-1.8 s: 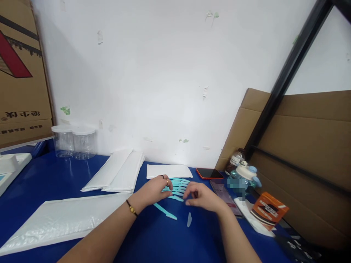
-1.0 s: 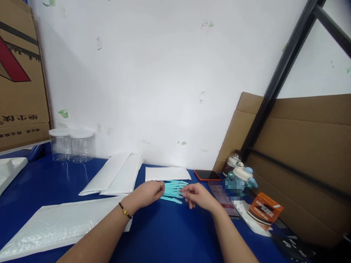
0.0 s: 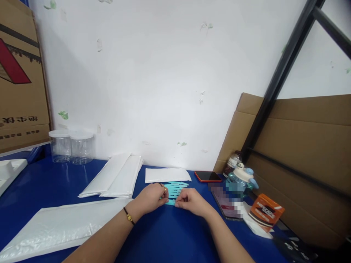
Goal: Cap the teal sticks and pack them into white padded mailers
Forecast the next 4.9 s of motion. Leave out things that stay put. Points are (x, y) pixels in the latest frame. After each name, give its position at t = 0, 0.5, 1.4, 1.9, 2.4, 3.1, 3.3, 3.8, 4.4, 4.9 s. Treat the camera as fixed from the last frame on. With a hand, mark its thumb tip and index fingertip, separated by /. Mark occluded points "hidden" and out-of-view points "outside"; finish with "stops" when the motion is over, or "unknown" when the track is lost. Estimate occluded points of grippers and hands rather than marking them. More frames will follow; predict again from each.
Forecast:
bunch of teal sticks: (175, 189) (172, 194) (181, 238) (191, 243) (190, 216) (185, 215) (187, 210) (182, 223) (179, 189) (207, 199)
left hand: (167, 199)/(166, 200) (172, 211)/(170, 184) (181, 232)/(178, 209) (188, 261)/(180, 207) (181, 226)/(181, 211) (180, 214)/(180, 213) (179, 210)/(180, 204) (185, 205)/(180, 184) (189, 185)/(185, 183) (194, 205)/(194, 194)
right hand: (176, 204)/(176, 205) (179, 189)/(178, 182) (183, 231)/(179, 209) (205, 215)/(199, 201) (201, 198)/(195, 191) (188, 195)/(184, 197) (192, 188)/(187, 188) (172, 182)/(168, 186) (195, 192)/(179, 186) (191, 187)/(185, 183)

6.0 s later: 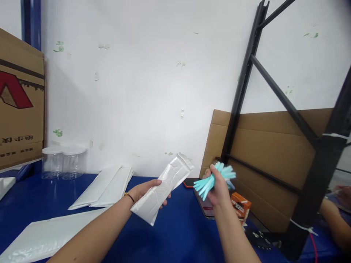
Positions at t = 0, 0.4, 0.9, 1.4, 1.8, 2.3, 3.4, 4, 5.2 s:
bunch of teal sticks: (214, 180) (206, 169) (214, 180) (181, 198) (205, 177) (197, 165) hidden hidden hidden
white padded mailer: (163, 188) (152, 222) (149, 220) (137, 253) (136, 248) (145, 246) (125, 257) (145, 236) (61, 238)
left hand: (162, 182)/(169, 196) (147, 217)/(162, 235) (149, 223)/(166, 215) (145, 238)/(175, 229) (155, 232)/(176, 214) (159, 234)/(184, 207) (156, 209)/(180, 194) (163, 195)/(168, 196) unknown
right hand: (208, 166)/(210, 173) (199, 157)/(198, 167) (197, 177)/(194, 178) (176, 207)/(177, 210) (192, 169)/(189, 176) (193, 149)/(185, 159) (169, 174)/(164, 164) (178, 173)/(175, 175) (107, 229)/(114, 214)

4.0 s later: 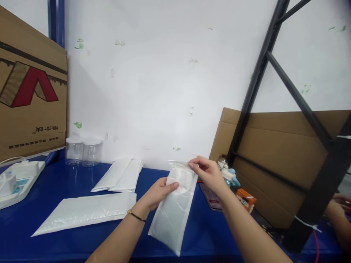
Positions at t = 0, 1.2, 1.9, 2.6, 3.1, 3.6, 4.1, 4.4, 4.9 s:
white padded mailer: (175, 207) (100, 205) (168, 200) (169, 163) (166, 162) stops
white padded mailer: (88, 210) (88, 210) (169, 214) (168, 169) (158, 170) stops
white padded mailer: (113, 175) (113, 175) (113, 175) (113, 175) (116, 172) (133, 180) (155, 189) stops
right hand: (192, 165)/(188, 166) (126, 209)/(130, 198) (188, 206)/(188, 194) (176, 175)/(176, 169) (181, 172)/(179, 163) (179, 173)/(179, 166) (176, 175)/(176, 170) (179, 176)/(177, 178) (180, 177)/(178, 175)

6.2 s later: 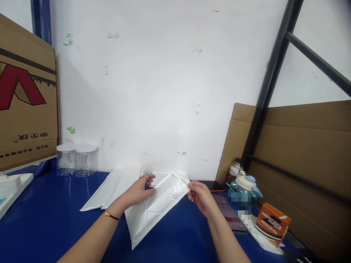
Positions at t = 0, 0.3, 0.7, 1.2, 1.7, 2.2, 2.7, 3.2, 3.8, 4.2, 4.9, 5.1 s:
white padded mailer: (156, 206) (154, 212) (156, 213) (163, 206) (162, 181) (162, 179) (155, 197) (139, 197) (129, 198) (134, 189) (115, 180) (119, 179)
bunch of teal sticks: hidden hidden hidden hidden hidden hidden (185, 199) (174, 208) (172, 210) (174, 209) (167, 207) (168, 206)
left hand: (157, 191)/(159, 182) (178, 195)/(182, 187) (180, 197)/(179, 197) (176, 216)/(172, 181) (158, 186)/(171, 174) (172, 182)/(177, 179) (149, 208)/(163, 185) (133, 208)/(149, 190) (124, 213)/(143, 192) (143, 186)/(151, 185) (114, 186)/(136, 173) (120, 179)/(137, 174)
right hand: (188, 185)/(188, 189) (186, 186)/(186, 193) (185, 191)/(186, 196) (187, 187)/(187, 190) (188, 186)/(182, 187) (185, 188)/(179, 189) (185, 190)/(184, 189) (184, 191)/(185, 191) (186, 190)/(185, 191) (180, 196)/(179, 196) (172, 211)/(171, 202) (171, 213)/(171, 199)

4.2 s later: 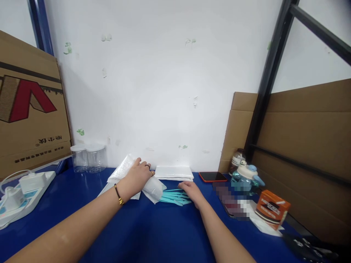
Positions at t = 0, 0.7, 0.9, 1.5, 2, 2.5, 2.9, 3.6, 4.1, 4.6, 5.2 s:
white padded mailer: (137, 180) (120, 173) (124, 172) (115, 156) (111, 214) (98, 221) (108, 219) (111, 176) (145, 160) (146, 203) (138, 183)
bunch of teal sticks: (175, 197) (169, 195) (170, 194) (166, 195) (167, 195) (167, 196) (167, 195) (168, 194) (169, 194) (172, 193) (174, 194)
left hand: (145, 177)/(152, 177) (119, 178)/(138, 167) (124, 172)/(140, 167) (107, 163)/(123, 150) (102, 226)/(116, 196) (106, 235)/(115, 206) (103, 238)/(119, 210) (125, 184)/(138, 176) (156, 170)/(163, 168) (147, 202)/(151, 174) (147, 191)/(160, 176)
right hand: (180, 185)/(180, 186) (174, 199)/(173, 191) (173, 200)/(172, 188) (170, 201)/(169, 190) (170, 201)/(170, 191) (170, 201)/(170, 191) (172, 201)/(171, 188) (173, 200)/(173, 185) (175, 198)/(175, 181) (178, 191)/(177, 178) (170, 194)/(163, 191)

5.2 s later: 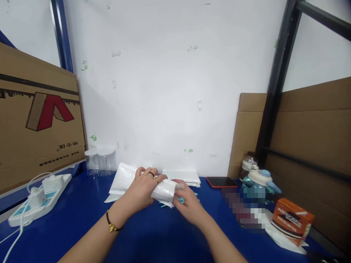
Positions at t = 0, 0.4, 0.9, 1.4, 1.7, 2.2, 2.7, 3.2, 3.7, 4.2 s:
white padded mailer: (144, 186) (149, 194) (153, 204) (151, 210) (151, 212) (149, 214) (150, 213) (167, 235) (174, 231) (171, 231)
single teal stick: hidden hidden hidden hidden hidden hidden (190, 191) (190, 175) (182, 176) (180, 194)
left hand: (152, 195)/(165, 180) (157, 204)/(169, 186) (135, 219)/(153, 189) (135, 222)/(154, 194) (136, 223)/(154, 196) (139, 225)/(155, 197) (142, 223)/(150, 212) (165, 217)/(173, 215) (179, 253)/(197, 238) (174, 205)/(175, 188)
right hand: (175, 198)/(168, 195) (173, 204)/(170, 198) (178, 196)/(177, 203) (174, 218)/(174, 214) (175, 222)/(175, 216) (176, 223)/(174, 217) (202, 182)/(203, 184) (200, 181)/(204, 181) (192, 182)/(195, 180) (185, 197)/(183, 189)

